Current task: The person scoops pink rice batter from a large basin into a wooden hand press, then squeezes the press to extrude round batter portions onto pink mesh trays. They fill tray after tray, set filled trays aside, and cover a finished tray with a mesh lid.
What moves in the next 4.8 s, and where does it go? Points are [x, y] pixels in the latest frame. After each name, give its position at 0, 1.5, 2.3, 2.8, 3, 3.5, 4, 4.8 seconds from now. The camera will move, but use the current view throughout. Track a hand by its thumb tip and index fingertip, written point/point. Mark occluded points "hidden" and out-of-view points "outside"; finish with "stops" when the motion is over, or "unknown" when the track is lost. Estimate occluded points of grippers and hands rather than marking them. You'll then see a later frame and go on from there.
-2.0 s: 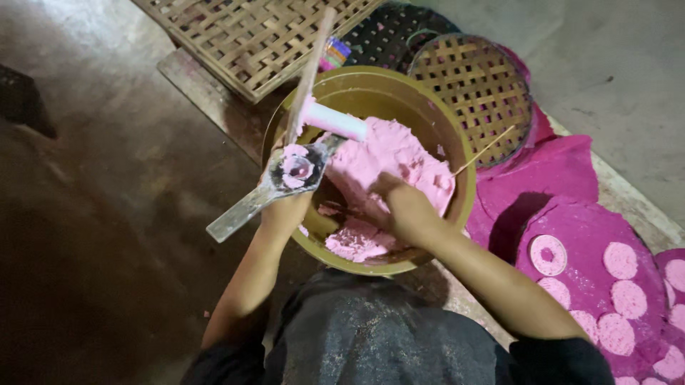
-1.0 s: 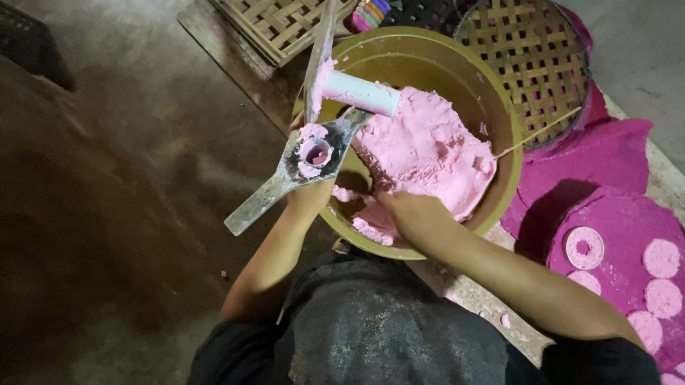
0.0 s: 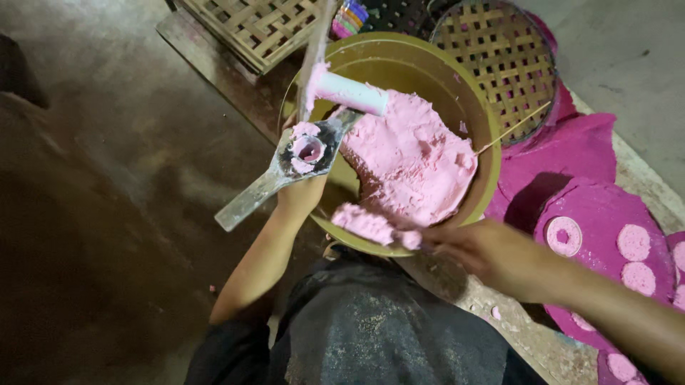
press body with brass barrel: [305, 152] [348, 132] [340, 164] [329, 137] [340, 136] [339, 122] [458, 238] [624, 314]
wooden press plunger: [316, 77] [370, 53] [380, 125] [356, 84] [374, 68] [357, 48] [612, 226] outside
batter spatula: [420, 244] [405, 189] [422, 171] [440, 159] [390, 178] [390, 189] [380, 197] [366, 208]
left hand: [333, 141]/[322, 124] [360, 135]/[355, 87] [354, 154]/[357, 136] [349, 147]/[346, 122] [351, 142]/[333, 90] [357, 123]/[319, 64] [457, 271]/[471, 256] [679, 350]/[629, 333]
right hand: [435, 254]/[410, 230] [412, 202]/[409, 169] [483, 200]/[480, 188] [456, 184]/[450, 156] [394, 195]/[384, 155] [403, 207]/[394, 180] [674, 250]/[585, 156] outside/[620, 351]

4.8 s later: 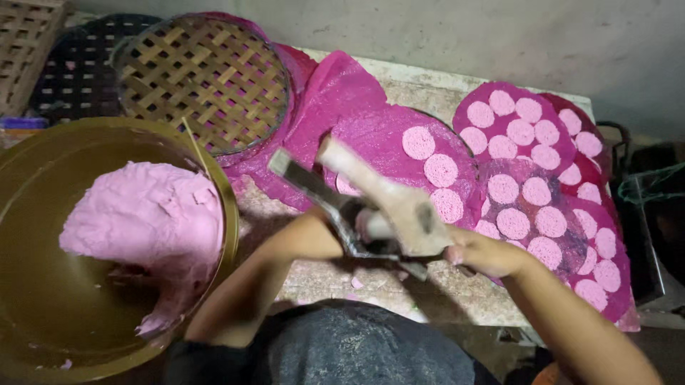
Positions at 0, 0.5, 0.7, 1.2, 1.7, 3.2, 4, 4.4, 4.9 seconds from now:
press body with brass barrel: [359, 231] [395, 182] [382, 165] [378, 159] [392, 156] [494, 215] [418, 185] [427, 171] [429, 176]
wooden press plunger: [412, 217] [434, 161] [414, 150] [405, 148] [427, 156] [539, 232] [444, 173] [451, 164] [452, 165]
white ring mold: [354, 179] [354, 179] [354, 179] [354, 179] [354, 179] [421, 189] [416, 184] stops
left hand: [390, 238]/[380, 239] [342, 103]/[368, 95] [331, 91]/[352, 84] [331, 80]/[350, 80] [349, 179]/[345, 149] [445, 173]/[440, 148] [373, 117]/[383, 121] [389, 97]/[398, 104] [384, 107]/[396, 113]
right hand: [441, 254]/[393, 253] [465, 191]/[434, 206] [445, 180]/[430, 207] [425, 179]/[420, 199] [445, 184]/[414, 190] [546, 265]/[506, 250] [468, 191]/[463, 229] [468, 184]/[466, 201] [468, 186]/[476, 219]

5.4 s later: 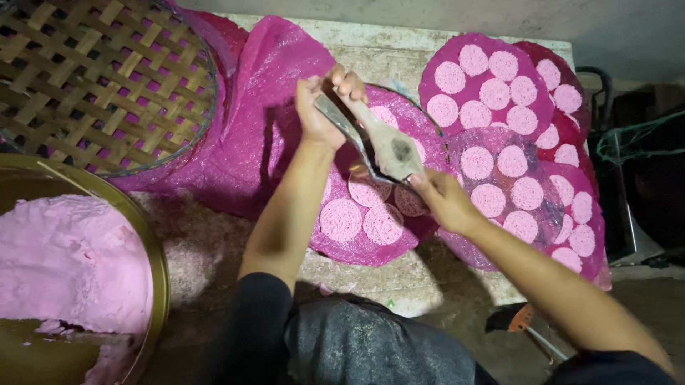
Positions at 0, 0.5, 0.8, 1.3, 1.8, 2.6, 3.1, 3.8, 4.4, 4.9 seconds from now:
press body with brass barrel: [371, 163] [461, 174] [500, 198] [497, 201] [481, 196] [364, 180] [342, 169] [351, 163] [287, 323] outside
wooden press plunger: [395, 151] [495, 181] [532, 206] [530, 211] [514, 205] [388, 161] [359, 150] [365, 149] [332, 373] outside
white ring mold: [369, 186] [370, 186] [356, 159] [317, 154] [330, 169] [333, 166] stops
round tray lined with pink mesh: [362, 171] [362, 171] [362, 171] [362, 168] [361, 154] stops
left hand: [316, 76]/[336, 83] [362, 212]/[378, 159] [353, 186]/[358, 123] [286, 159]/[276, 138] [329, 194]/[317, 139] [263, 93]/[317, 99] [259, 99]/[287, 116] [270, 96]/[295, 114] [320, 353]/[347, 302] outside
right hand: [413, 174]/[419, 196] [501, 225]/[460, 205] [530, 248]/[491, 223] [526, 253]/[488, 228] [510, 253]/[475, 226] [416, 175]/[415, 209] [384, 163]/[399, 186] [391, 163]/[400, 172] [386, 376]/[393, 289] outside

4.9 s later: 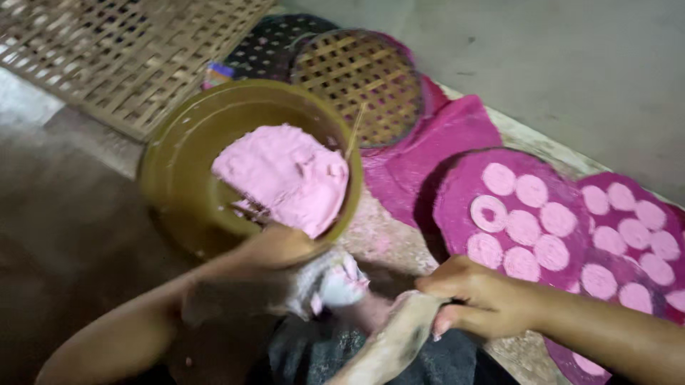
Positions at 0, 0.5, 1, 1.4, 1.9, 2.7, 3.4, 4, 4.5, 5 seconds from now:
press body with brass barrel: [310, 289] [201, 202] [176, 217] [181, 213] [230, 219] [180, 175] [231, 200] [238, 205] [198, 177] [198, 173]
wooden press plunger: [401, 334] [240, 123] [179, 151] [180, 150] [259, 162] [178, 113] [257, 158] [270, 166] [182, 107] [215, 98]
batter spatula: [252, 216] [252, 216] [270, 223] [274, 238] [286, 192] [268, 218] [260, 198] [320, 200] [255, 196] [288, 228]
left hand: [317, 279]/[337, 263] [224, 206]/[238, 207] [207, 196]/[188, 186] [204, 194]/[175, 178] [239, 214]/[224, 170] [210, 182]/[164, 137] [248, 203]/[234, 166] [245, 214]/[243, 175] [209, 181]/[186, 152] [225, 186]/[229, 176]
right hand: [435, 331]/[437, 317] [307, 143]/[291, 112] [292, 211]/[295, 211] [292, 244]/[291, 239] [298, 191]/[298, 189] [284, 222]/[275, 202] [269, 203]/[275, 201] [264, 215]/[262, 205] [257, 204]/[249, 181] [296, 207]/[281, 177]

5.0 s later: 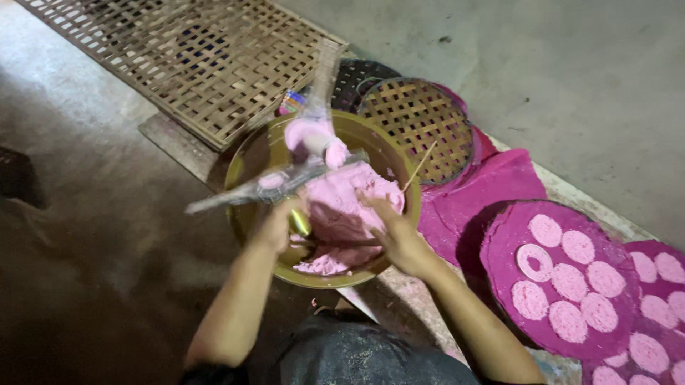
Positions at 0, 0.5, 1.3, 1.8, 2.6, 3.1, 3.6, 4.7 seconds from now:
press body with brass barrel: [284, 185] [427, 290] [591, 309] [588, 264] [578, 267] [646, 301] [675, 357] [673, 359]
wooden press plunger: [312, 123] [559, 324] [653, 320] [627, 273] [620, 286] outside outside outside
white ring mold: [534, 262] [534, 262] [534, 262] [534, 262] [534, 262] [547, 270] [543, 273] [539, 273]
left hand: [305, 200]/[308, 192] [437, 313]/[437, 292] [586, 216]/[639, 219] [573, 188]/[593, 192] [546, 225]/[556, 241] [529, 273]/[560, 243] [529, 290]/[561, 250] [539, 282]/[540, 283]
right hand: [370, 228]/[359, 199] [535, 330]/[544, 288] [674, 372]/[585, 371] [648, 307]/[614, 329] [651, 316]/[600, 314] outside/[645, 324] outside/[663, 383] outside/[656, 383]

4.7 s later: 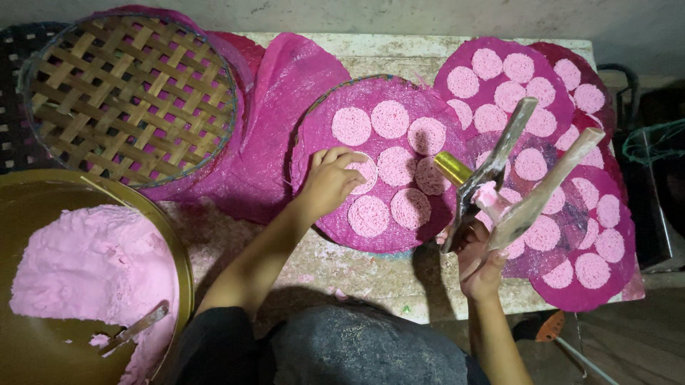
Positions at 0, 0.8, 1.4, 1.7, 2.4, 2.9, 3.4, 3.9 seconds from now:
press body with brass barrel: [477, 190] [479, 192] [472, 189] [472, 193] [456, 196] [460, 210] [353, 225] [317, 189]
wooden press plunger: [521, 214] [523, 214] [517, 212] [515, 213] [501, 218] [506, 233] [401, 204] [339, 163]
white ring mold: [356, 173] [358, 167] [316, 154] [319, 147] [318, 189] [321, 193] stops
left hand: [359, 185]/[361, 184] [360, 190]/[353, 133] [322, 181]/[301, 123] [327, 172]/[306, 111] [323, 219]/[287, 188] [332, 215]/[297, 161] [255, 160]/[313, 124] [217, 122]/[241, 119]
right hand: [504, 255]/[477, 214] [507, 255]/[469, 216] [502, 252]/[470, 213] [500, 257]/[460, 222] [486, 264]/[450, 219] [489, 278]/[448, 236] [428, 228]/[391, 238] [371, 175]/[380, 210]

